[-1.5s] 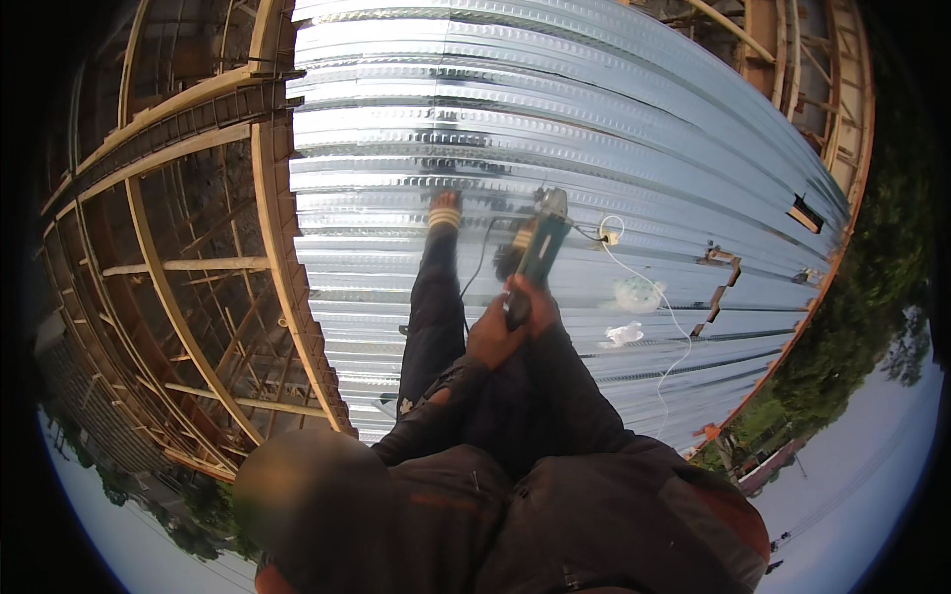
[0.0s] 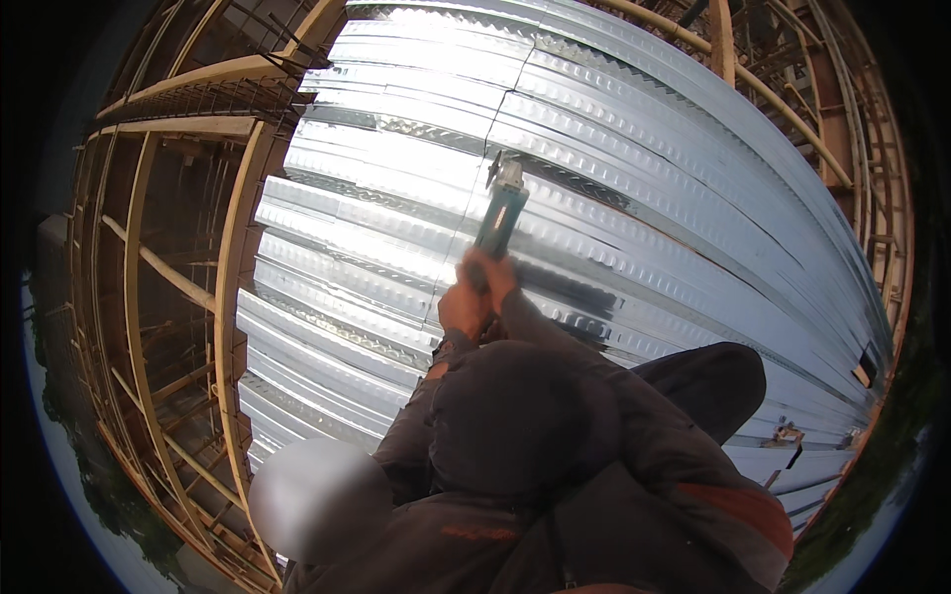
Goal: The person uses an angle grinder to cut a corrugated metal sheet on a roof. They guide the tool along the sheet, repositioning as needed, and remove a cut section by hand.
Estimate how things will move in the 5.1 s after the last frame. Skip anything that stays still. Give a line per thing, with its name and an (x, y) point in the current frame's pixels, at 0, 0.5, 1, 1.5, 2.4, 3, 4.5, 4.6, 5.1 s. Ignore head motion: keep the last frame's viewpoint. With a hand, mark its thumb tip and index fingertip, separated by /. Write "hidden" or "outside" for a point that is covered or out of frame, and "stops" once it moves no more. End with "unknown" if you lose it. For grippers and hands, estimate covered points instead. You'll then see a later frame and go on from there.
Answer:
teal angle grinder: (501, 217) (507, 211) (506, 211) (506, 213) (499, 214) (493, 207) (506, 171) stops
left hand: (490, 283)/(464, 272) (503, 279)/(478, 266) (499, 281)/(478, 267) (497, 281)/(475, 274) (486, 282)/(463, 266) (479, 277)/(457, 254) (502, 240)/(474, 215) stops
right hand: (472, 252)/(477, 248) (485, 243)/(485, 243) (484, 245)/(486, 243) (482, 245)/(482, 245) (467, 246)/(472, 246) (458, 235)/(465, 233) (472, 201)/(478, 200) stops

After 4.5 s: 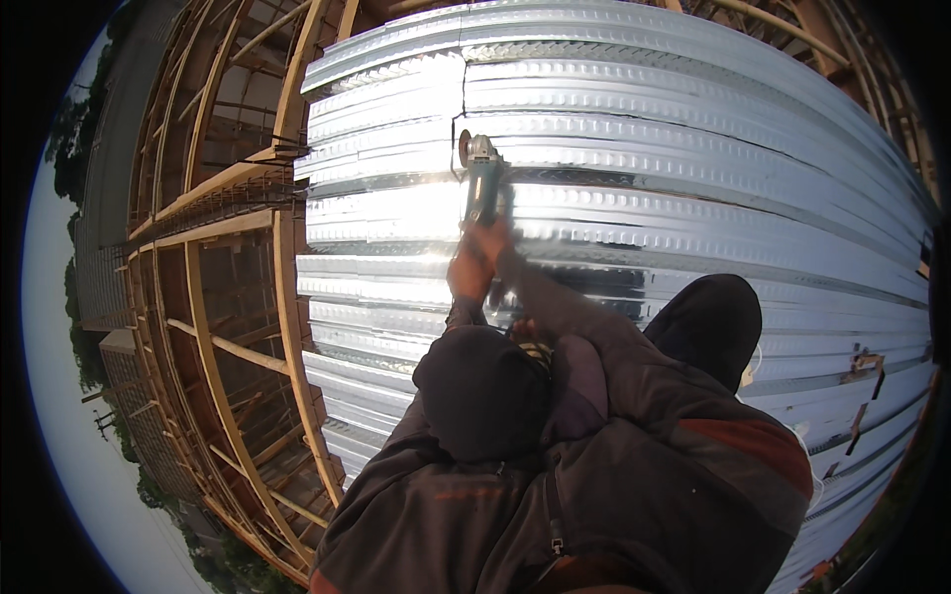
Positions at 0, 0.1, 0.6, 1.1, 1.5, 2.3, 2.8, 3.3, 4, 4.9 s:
teal angle grinder: (483, 187) (484, 187) (482, 184) (482, 185) (486, 170) (485, 169) (485, 162) (485, 142) (480, 126) (437, 119)
left hand: (498, 250)/(470, 235) (498, 251)/(472, 241) (495, 246)/(471, 241) (494, 247)/(469, 241) (497, 233)/(473, 230) (492, 227)/(471, 221) (493, 220)/(471, 213) (499, 190)/(477, 193) (480, 177)/(462, 184) (449, 181)/(424, 186)
right hand: (461, 225)/(471, 220) (463, 224)/(473, 221) (463, 220)/(475, 214) (462, 220)/(475, 218) (467, 209)/(479, 201) (463, 201)/(473, 196) (463, 193)/(471, 192) (462, 164)/(471, 168) (445, 139)/(454, 150) (405, 152)/(418, 161)

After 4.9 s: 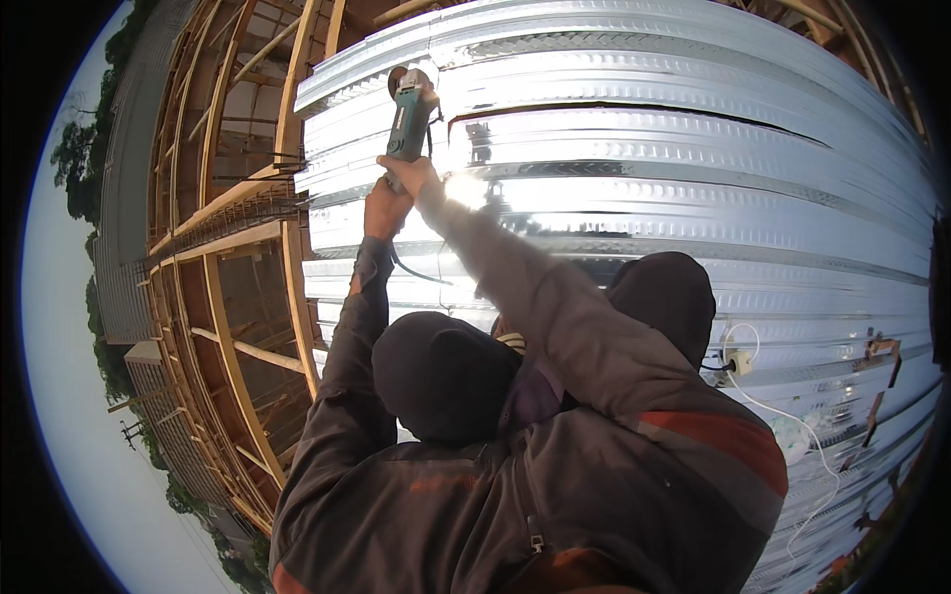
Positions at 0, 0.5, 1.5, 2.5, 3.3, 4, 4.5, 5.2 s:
teal angle grinder: (407, 128) (462, 233) (471, 218) (472, 208) (472, 209) (468, 202) (494, 193) (494, 206)
left hand: (421, 185)/(402, 191) (474, 295)/(449, 293) (488, 277)/(467, 272) (491, 263)/(468, 257) (488, 264)/(472, 262) (474, 262)/(460, 256) (519, 253)/(497, 249) (530, 246)/(538, 249)
right hand: (380, 162)/(396, 168) (439, 266)/(452, 268) (457, 250)/(464, 253) (462, 238)/(470, 241) (462, 232)/(471, 236) (456, 224)/(461, 227) (485, 230)/(500, 222) (509, 244)/(533, 218)

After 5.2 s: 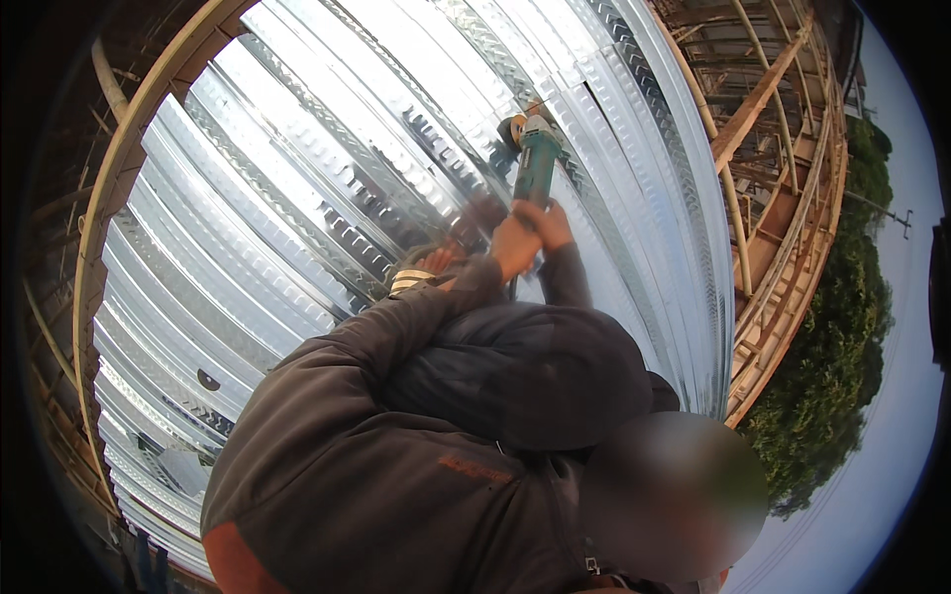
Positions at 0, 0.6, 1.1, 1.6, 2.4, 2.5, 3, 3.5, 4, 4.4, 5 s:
teal angle grinder: (536, 166) (537, 163) (543, 173) (627, 231) (533, 159) (527, 150) (649, 171) (710, 188) (662, 219) (783, 232) (754, 292)
left hand: (542, 230)/(534, 234) (541, 225)/(535, 228) (542, 241)/(527, 231) (562, 284)/(559, 239) (530, 229)/(516, 223) (522, 224)/(508, 216) (600, 235)/(590, 194) (637, 231)/(634, 197) (590, 236)/(597, 188) (718, 225)/(730, 197) (768, 286)/(777, 251)
right hand: (517, 204)/(531, 198) (517, 197)/(532, 195) (521, 207)/(536, 202) (600, 240)/(586, 237) (518, 174)/(511, 191) (510, 170)/(505, 184) (609, 176)/(607, 169) (674, 189)/(671, 197) (655, 228)/(652, 217) (770, 245)/(767, 228) (618, 491)/(608, 478)

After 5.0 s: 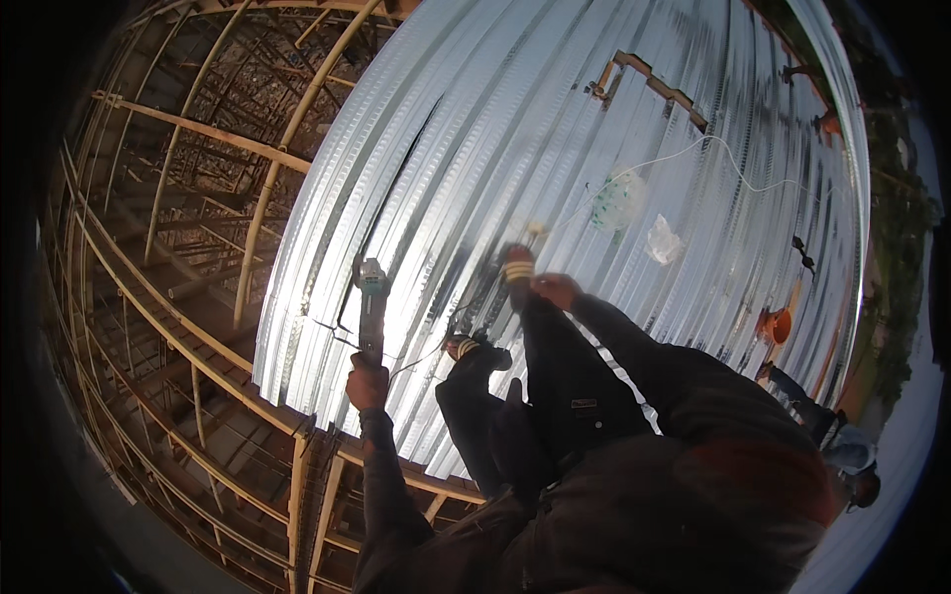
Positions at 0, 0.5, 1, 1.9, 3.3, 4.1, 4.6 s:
teal angle grinder: (371, 312) (393, 280) (423, 240) (529, 164) (663, 82) (594, 131) (558, 141)
left hand: (375, 369)/(359, 358) (444, 328)/(426, 319) (465, 257)/(446, 253) (552, 165)/(546, 173) (666, 72)/(671, 78) (607, 101)/(610, 103) (570, 114)/(569, 121)
right hand: (532, 285)/(529, 282) (654, 389)/(648, 385) (733, 240)/(726, 235) (719, 61)/(712, 62) outside/(546, 3) (547, 63)/(528, 65) (458, 141)/(424, 139)

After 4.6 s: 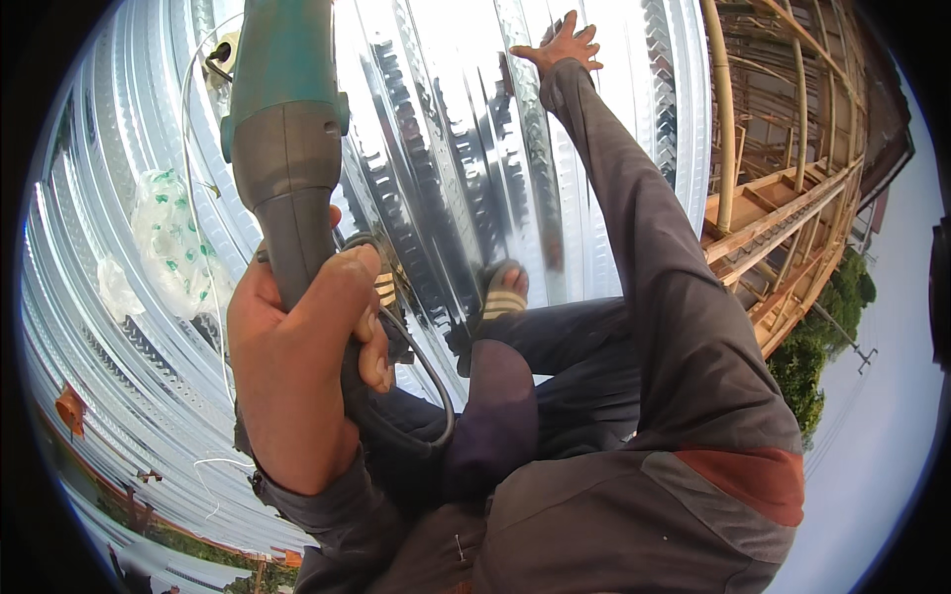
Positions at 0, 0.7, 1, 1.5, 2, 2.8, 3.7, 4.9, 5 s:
teal angle grinder: (287, 97) outside outside (520, 19) (480, 162) (467, 150) (456, 147) stops
left hand: (359, 256)/(344, 232) (350, 164)/(335, 123) (417, 138)/(372, 93) (417, 112)/(409, 42) (401, 224)/(402, 183) (387, 204)/(383, 177) (393, 202)/(380, 176) (393, 194)/(385, 164) (391, 194)/(383, 163)
right hand: (514, 50)/(575, 13) (491, 59)/(531, 24) (509, 77)/(556, 46) (538, 75)/(507, 29) (441, 163)/(441, 160) (429, 144)/(425, 149) (420, 140)/(422, 144) (430, 130)/(432, 139) (429, 130)/(429, 140)

